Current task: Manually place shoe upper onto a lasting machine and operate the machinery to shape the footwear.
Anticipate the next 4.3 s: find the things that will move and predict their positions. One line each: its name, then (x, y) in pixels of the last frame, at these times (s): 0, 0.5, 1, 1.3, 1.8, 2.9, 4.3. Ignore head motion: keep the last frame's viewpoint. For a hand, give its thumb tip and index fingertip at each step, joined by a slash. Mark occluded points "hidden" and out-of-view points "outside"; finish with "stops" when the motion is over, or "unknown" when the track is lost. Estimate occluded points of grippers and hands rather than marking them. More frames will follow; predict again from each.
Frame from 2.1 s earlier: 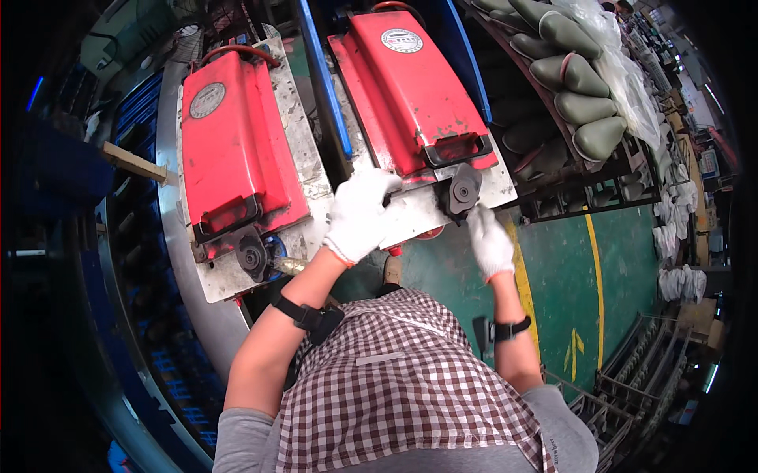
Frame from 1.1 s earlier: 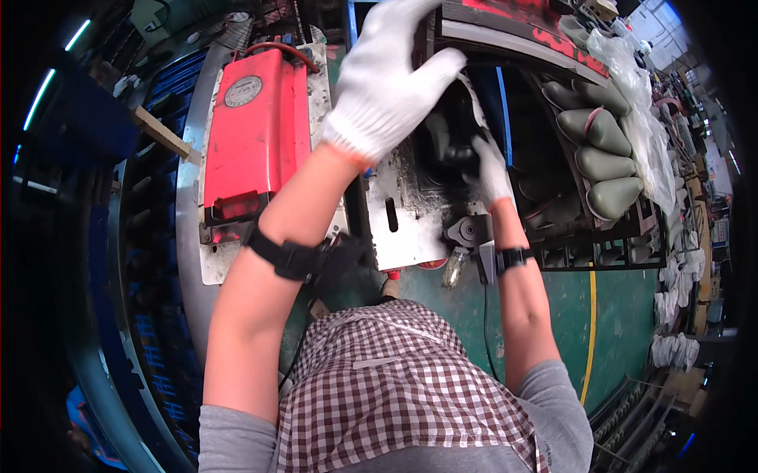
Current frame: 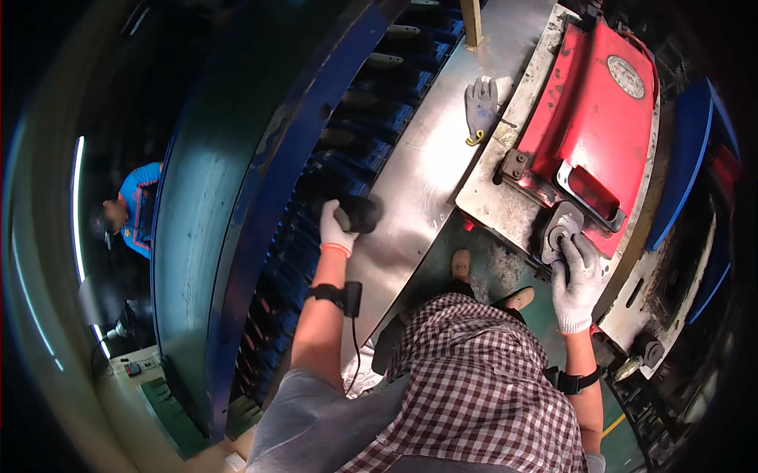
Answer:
black shoe on a green last: (343, 208) (334, 180) (334, 184) (334, 184) (334, 184) hidden hidden
left hand: (335, 199)/(341, 198) (325, 176)/(317, 184) (454, 177)/(433, 147) (577, 214)/(589, 191) (594, 234)/(576, 211) stops
right hand: (561, 264)/(567, 239) (566, 267)/(576, 241) (550, 261)/(564, 256) (549, 260)/(560, 255) (546, 258)/(554, 252) (539, 258)/(548, 250) (538, 255)/(545, 247)

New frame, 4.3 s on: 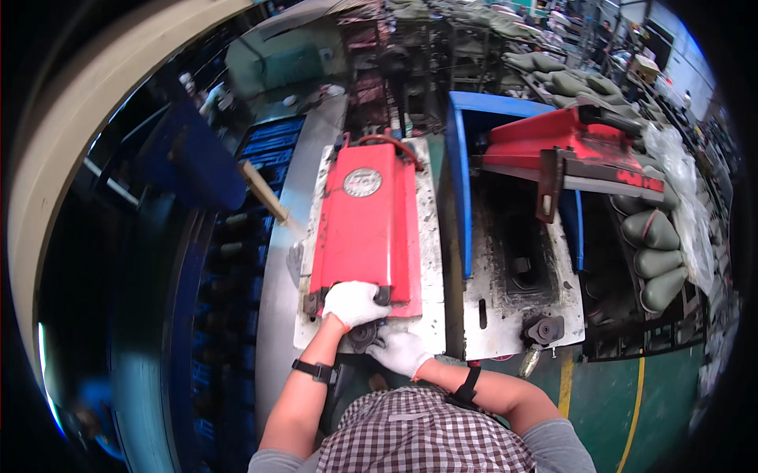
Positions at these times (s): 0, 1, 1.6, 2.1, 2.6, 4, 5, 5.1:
red press lid with white round label: (568, 148) (568, 148) (568, 148) (568, 148) (568, 148) (552, 205) (517, 225) (517, 225)
black shoe on a green last: hidden (217, 392) (217, 391) (253, 361) (497, 268) hidden hidden hidden
left hand: (390, 311)/(373, 304) (210, 392)/(220, 395) (201, 393)/(211, 387) (252, 398)/(275, 373) (443, 311)/(435, 274) (582, 244)/(592, 224) (389, 314)/(386, 298) (381, 314)/(377, 300)
right hand: (369, 348)/(378, 339) (401, 343)/(401, 333) (389, 353)/(395, 346) (375, 351)/(390, 334) (512, 303)/(516, 271) (576, 324)/(577, 321) (585, 313)/(583, 314) (585, 312)/(583, 312)

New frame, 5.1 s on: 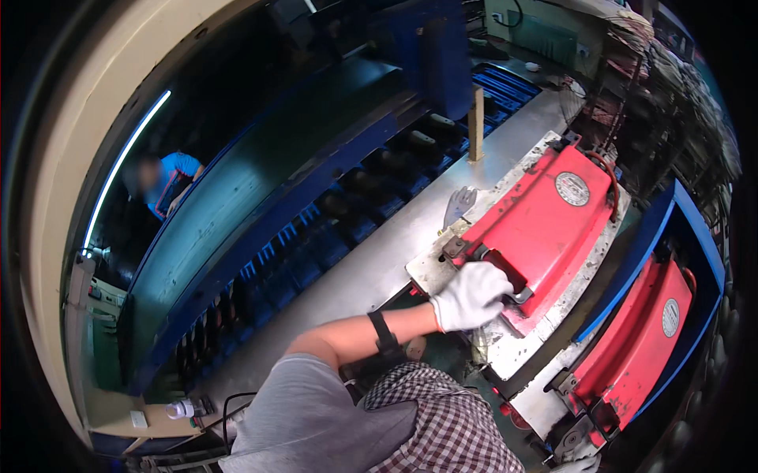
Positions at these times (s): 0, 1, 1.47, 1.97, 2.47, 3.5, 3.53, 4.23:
left hand: (502, 308)/(512, 295) (508, 316)/(502, 297) (508, 312)/(505, 298) (516, 314)/(518, 300) (517, 314)/(519, 301) (513, 316)/(506, 297) stops
right hand: (596, 456)/(594, 455) (464, 339)/(482, 334) (468, 334)/(482, 325) (482, 334)/(493, 316) (487, 335)/(501, 318) (468, 334)/(478, 327) (469, 334)/(479, 327) (467, 327)/(470, 326)

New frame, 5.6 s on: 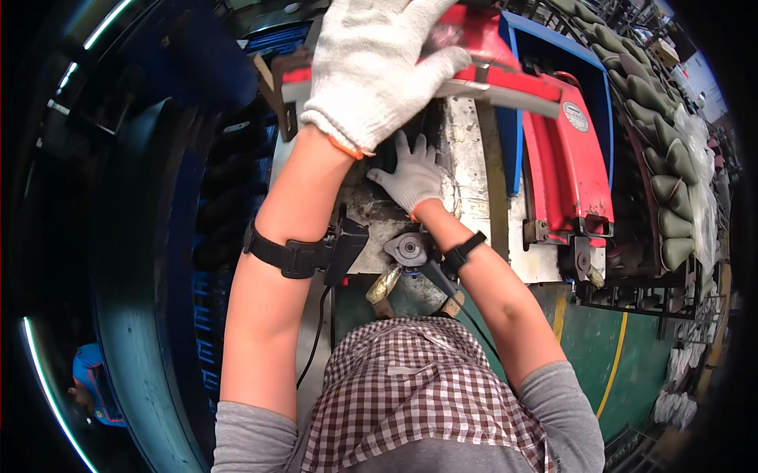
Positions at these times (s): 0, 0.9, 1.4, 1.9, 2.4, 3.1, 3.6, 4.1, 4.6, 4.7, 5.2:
red press lid with worn grey round label: (426, 53) (408, 36) (408, 36) (408, 36) (408, 36) (408, 36) (408, 36) (431, 69) (409, 123) (405, 127) (413, 126)
black shoe on a green last: (409, 136) (268, 284) (230, 285) hidden hidden hidden hidden hidden hidden hidden hidden
black shoe on a green last: hidden hidden hidden hidden (218, 331) (307, 245) (409, 134) (407, 148) hidden hidden hidden
left hand: (447, 58)/outside (249, 285)/(254, 276) (206, 279)/(218, 281) (216, 358)/(225, 363) (201, 330)/(210, 322) (285, 272)/(301, 239) (317, 74)/(255, 0) (446, 17)/(437, 2) (440, 213)/(421, 203) (436, 221)/(418, 211) (432, 221)/(414, 213)
right hand: (385, 174)/(408, 133) (364, 253)/(358, 218) (402, 244)/(395, 228) (405, 241)/(397, 226) (404, 243)/(397, 231) (341, 279)/(342, 225) (383, 162)/(411, 129) (424, 183)/(438, 163) (409, 304)/(399, 291) (392, 298)/(378, 287) (463, 279)/(441, 277)

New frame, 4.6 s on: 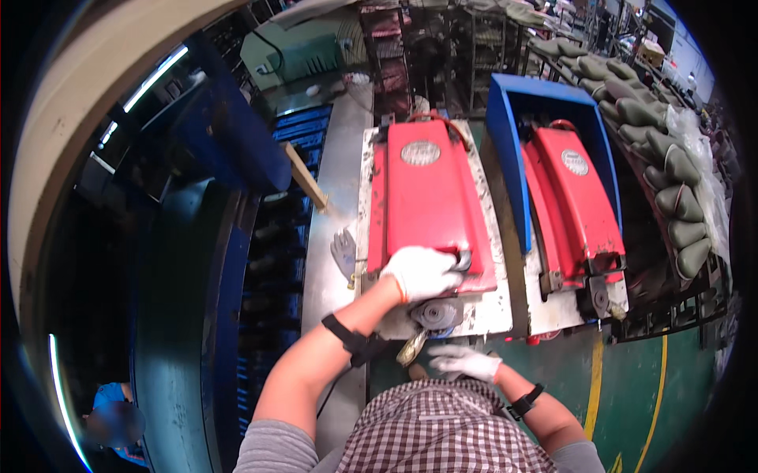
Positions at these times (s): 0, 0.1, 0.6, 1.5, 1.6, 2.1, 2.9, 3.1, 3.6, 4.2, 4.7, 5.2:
red press lid with white round label: (573, 207) (573, 207) (573, 207) (573, 207) (573, 207) (573, 207) (629, 124) (568, 124) stops
black shoe on a green last: hidden hidden hidden hidden hidden hidden (587, 220) (601, 214) (456, 288) (282, 366) (267, 358) (261, 353)
left hand: (458, 280)/(443, 273) (457, 287)/(442, 280) (455, 287)/(438, 282) (587, 293)/(598, 268) (587, 295)/(603, 271) (595, 281)/(608, 265) (635, 161)/(632, 137) (608, 197)/(603, 143) (467, 324)/(459, 292) (274, 367)/(279, 366) (254, 358)/(260, 363) (329, 366)/(301, 356)
right hand: (439, 363)/(430, 353) (423, 359)/(411, 351) (487, 336)/(468, 337) (606, 296)/(608, 293) (606, 295)/(606, 299) (584, 331)/(584, 332) (573, 238)/(589, 215) (604, 226)/(593, 230) (510, 326)/(495, 286) (461, 322)/(451, 305) (468, 322)/(457, 304) (462, 325)/(458, 296)

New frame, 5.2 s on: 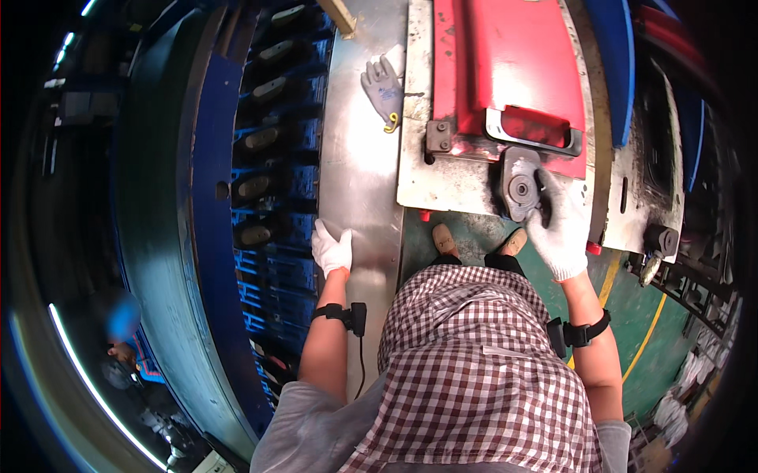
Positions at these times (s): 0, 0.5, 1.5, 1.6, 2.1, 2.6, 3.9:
left hand: (348, 232)/(315, 220) (347, 228)/(314, 219) (322, 286)/(307, 293) (323, 278)/(307, 286) (330, 252)/(310, 257) (329, 250)/(311, 255) (323, 251)/(311, 255)

